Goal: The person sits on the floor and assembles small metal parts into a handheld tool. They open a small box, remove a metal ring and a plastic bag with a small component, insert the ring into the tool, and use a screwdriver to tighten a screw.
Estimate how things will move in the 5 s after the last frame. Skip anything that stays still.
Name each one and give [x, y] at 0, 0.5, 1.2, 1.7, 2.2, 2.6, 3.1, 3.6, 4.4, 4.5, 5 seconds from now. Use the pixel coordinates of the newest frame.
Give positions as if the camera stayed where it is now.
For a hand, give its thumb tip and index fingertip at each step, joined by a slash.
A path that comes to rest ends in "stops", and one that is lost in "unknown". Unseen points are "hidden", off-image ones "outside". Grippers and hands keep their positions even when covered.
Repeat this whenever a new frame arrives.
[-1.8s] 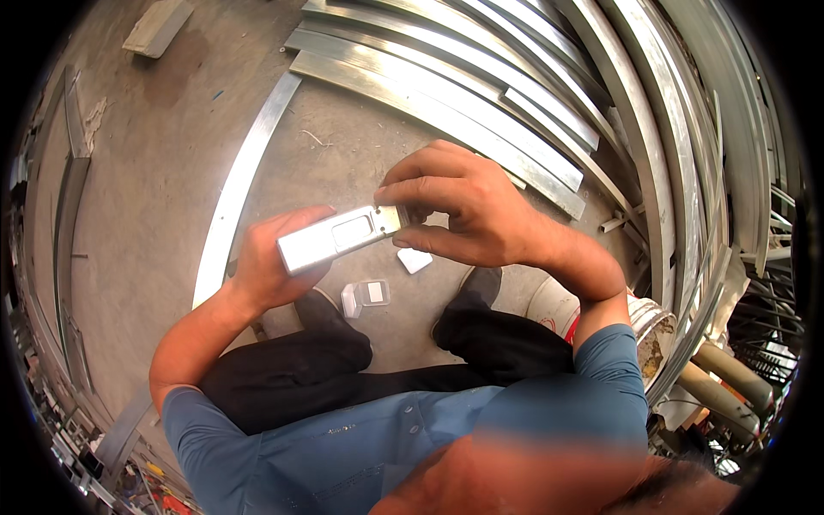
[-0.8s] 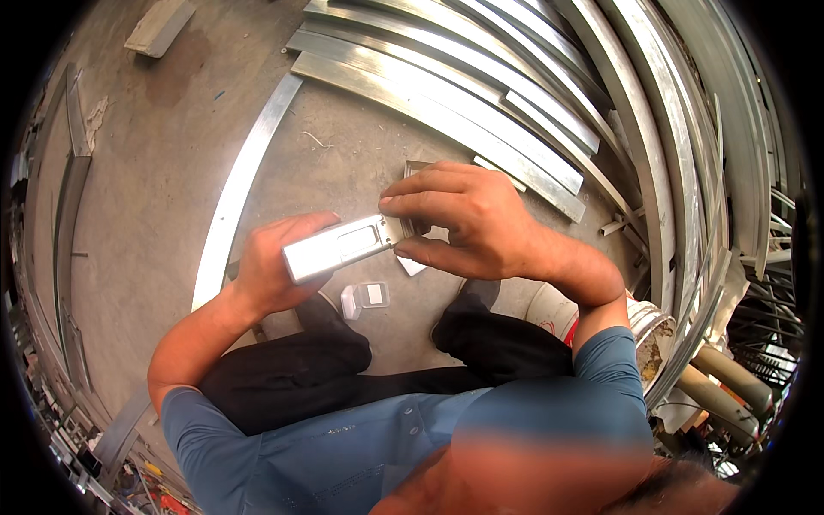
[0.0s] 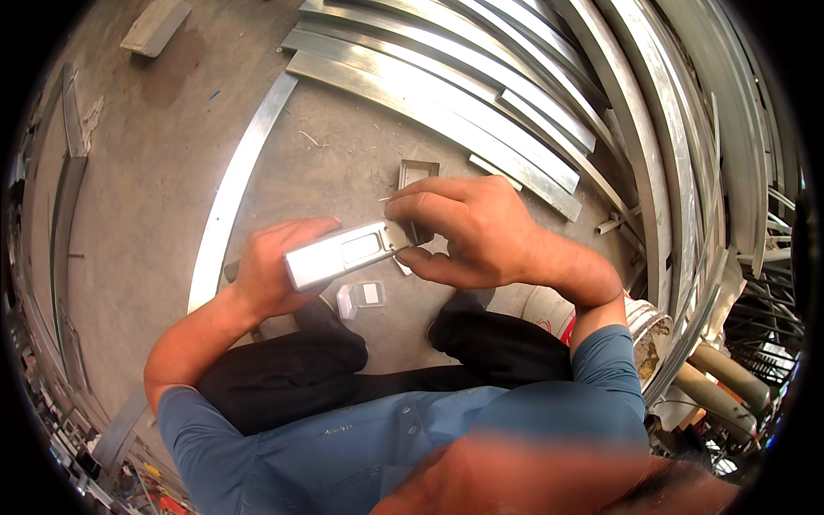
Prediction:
silver laser welding gun: [354, 248] [351, 257] [346, 252] [351, 247] [347, 252] [344, 254] [392, 197] [430, 199] stops
right hand: [410, 256]/[401, 219] [409, 264]/[388, 220] [399, 262]/[385, 218] [394, 259]/[388, 219] [398, 264]/[389, 219] [393, 270]/[382, 219] [448, 214]/[396, 179] [479, 191]/[414, 147] [447, 226]/[406, 158] stops

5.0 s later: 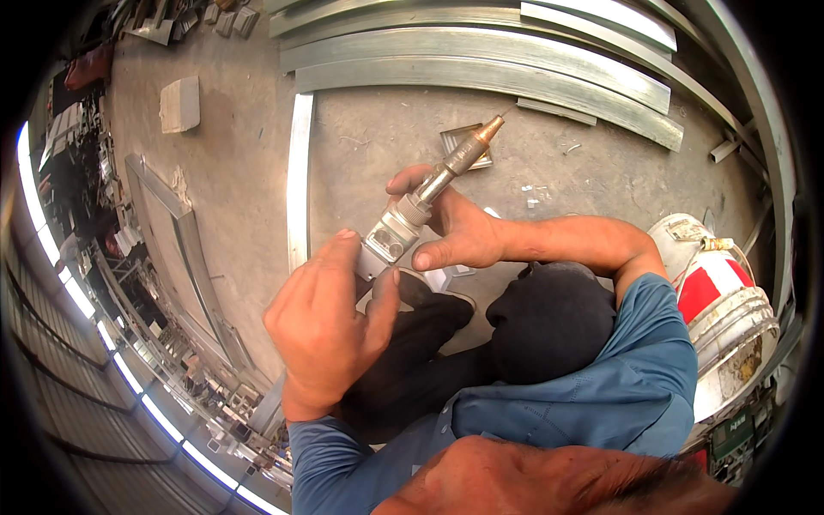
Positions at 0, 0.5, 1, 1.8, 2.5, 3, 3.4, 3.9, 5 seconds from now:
silver laser welding gun: [394, 236] [395, 235] [399, 233] [403, 239] [469, 221] [520, 235] [515, 227] [514, 224] [515, 220]
yellow-handled screwdriver: [473, 158] [473, 158] [473, 158] [473, 158] [473, 158] [473, 158] [480, 156] [412, 154] [440, 152]
left hand: [381, 274]/[349, 233] [385, 274]/[352, 234] [401, 275]/[364, 224] [385, 261]/[382, 229] [428, 221]/[443, 204] [448, 154]/[444, 146] [470, 163]/[467, 158] [420, 158]/[412, 146] [443, 156]/[435, 148]
right hand: [417, 274]/[386, 184] [417, 273]/[387, 185] [421, 263]/[391, 180] [412, 280]/[398, 175] [494, 228]/[454, 151] [556, 239]/[492, 158] [556, 231]/[494, 157] [549, 225]/[494, 155] [552, 218]/[502, 156]

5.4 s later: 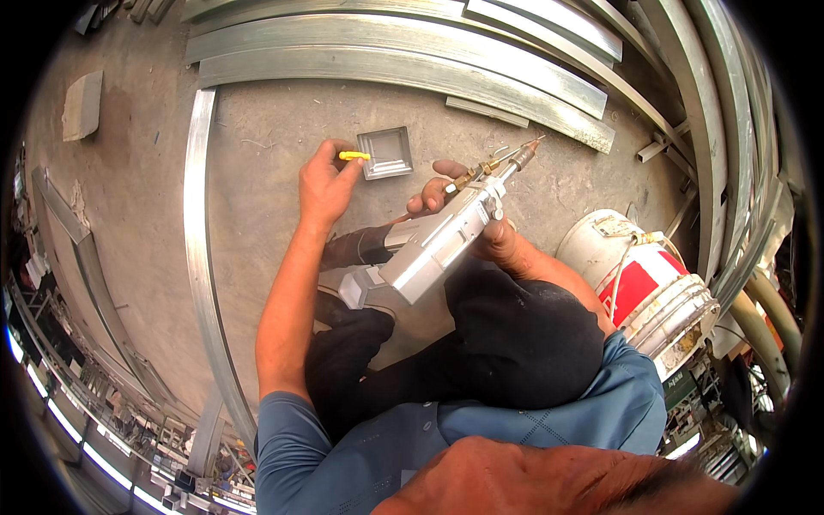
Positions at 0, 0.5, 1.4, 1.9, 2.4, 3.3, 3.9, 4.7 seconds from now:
silver laser welding gun: [452, 232] [451, 228] [451, 226] [452, 225] [453, 228] [443, 223] [409, 216] [354, 246]
yellow-handled screwdriver: [355, 156] [357, 154] [360, 154] [361, 153] [333, 158] [316, 177] [299, 197] hidden
left hand: [358, 160]/[349, 151] [359, 158]/[349, 148] [362, 157]/[353, 149] [362, 157]/[354, 147] [337, 159]/[343, 151] [390, 159]/[386, 160] [332, 190]/[328, 186] [317, 279]/[309, 275]
right hand: [496, 227]/[433, 161] [494, 226]/[434, 160] [496, 222]/[432, 160] [496, 222]/[434, 159] [495, 224]/[433, 162] [487, 221]/[433, 164] [445, 219]/[410, 157] [400, 278]/[338, 221]

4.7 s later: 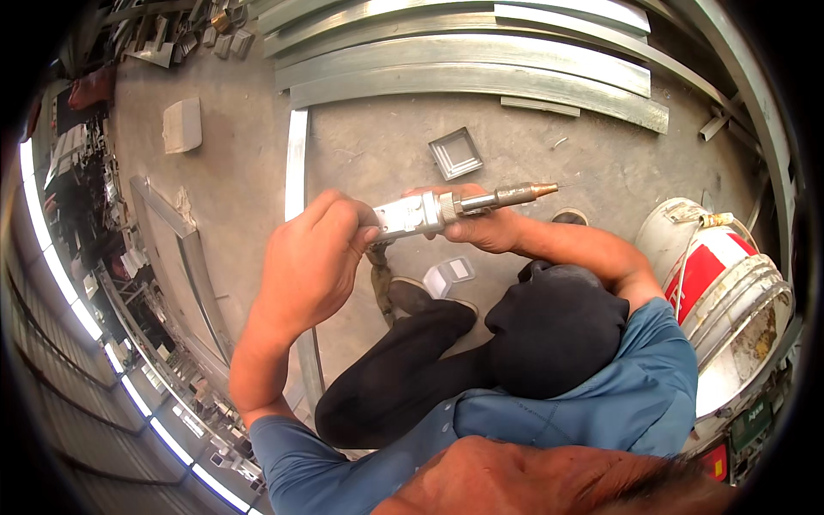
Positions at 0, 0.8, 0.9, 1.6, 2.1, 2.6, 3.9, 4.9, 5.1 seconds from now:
left hand: [372, 232]/[363, 226] [371, 239]/[371, 229] [370, 239]/[372, 228] [371, 232]/[376, 223] [375, 236]/[373, 224] [376, 238]/[380, 225] [377, 239]/[382, 225] [377, 243]/[372, 235] [375, 244]/[374, 235]

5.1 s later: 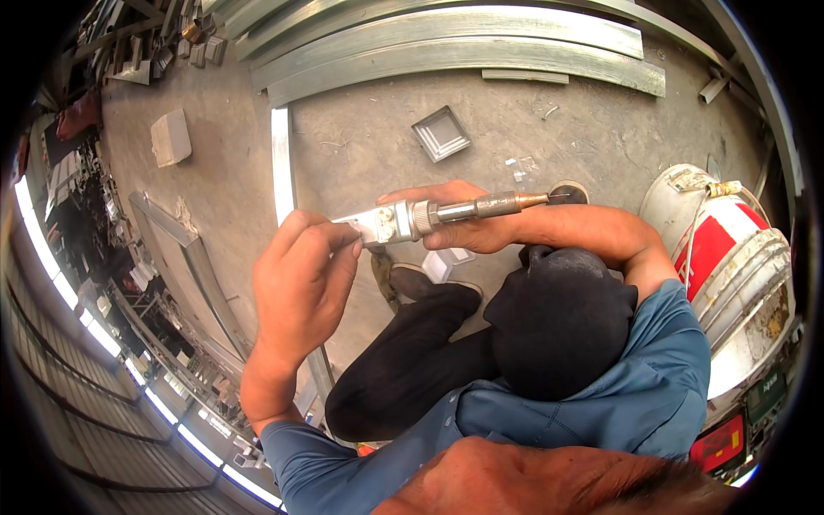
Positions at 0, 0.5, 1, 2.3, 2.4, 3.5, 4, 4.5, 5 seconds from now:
silver laser welding gun: [386, 224] [386, 224] [386, 225] [387, 222] [387, 222] [384, 223] [397, 206] [403, 190] [389, 216]
yellow-handled screwdriver: hidden hidden hidden hidden hidden [251, 267] [369, 343] [419, 363] [251, 316]
left hand: [352, 243]/[348, 235] [352, 245]/[350, 235] [352, 244]/[342, 239] [353, 241]/[351, 232] [353, 241]/[351, 231] [277, 267]/[275, 226] [385, 342]/[386, 317] [421, 361]/[426, 341] [259, 327]/[214, 298]
right hand: [426, 254]/[378, 202] [425, 254]/[378, 203] [425, 256]/[376, 202] [425, 256]/[378, 201] [425, 256]/[378, 200] [421, 252]/[378, 198] [433, 233]/[394, 191] [435, 209]/[430, 203] [430, 238]/[391, 193]

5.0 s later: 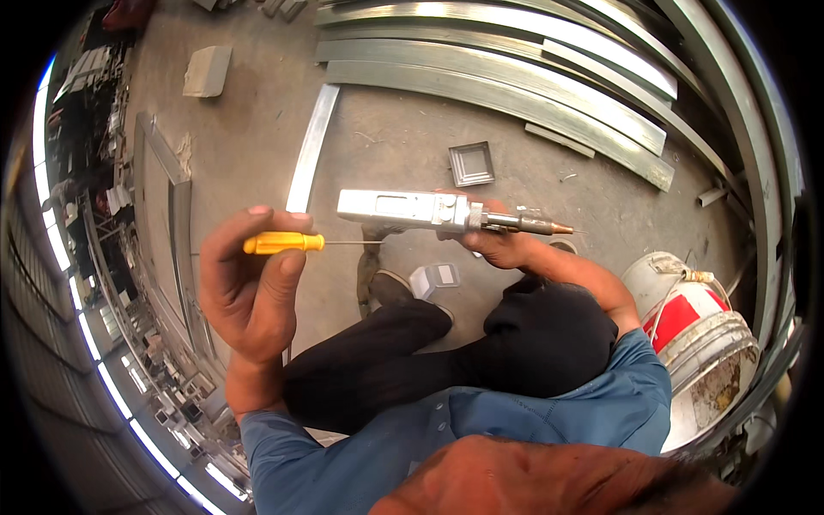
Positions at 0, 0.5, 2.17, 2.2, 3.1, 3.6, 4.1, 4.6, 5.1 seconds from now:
yellow-handled screwdriver: [296, 242] [333, 201] [352, 189] [352, 189] [365, 179] [371, 175] stops
left hand: [298, 257]/[265, 208] [336, 214]/[304, 156] [356, 203]/[330, 142] [358, 203]/[333, 142] [349, 182]/[367, 117] [389, 176]/[397, 135] [381, 185]/[404, 144] [363, 185]/[388, 135] [381, 189]/[399, 136]

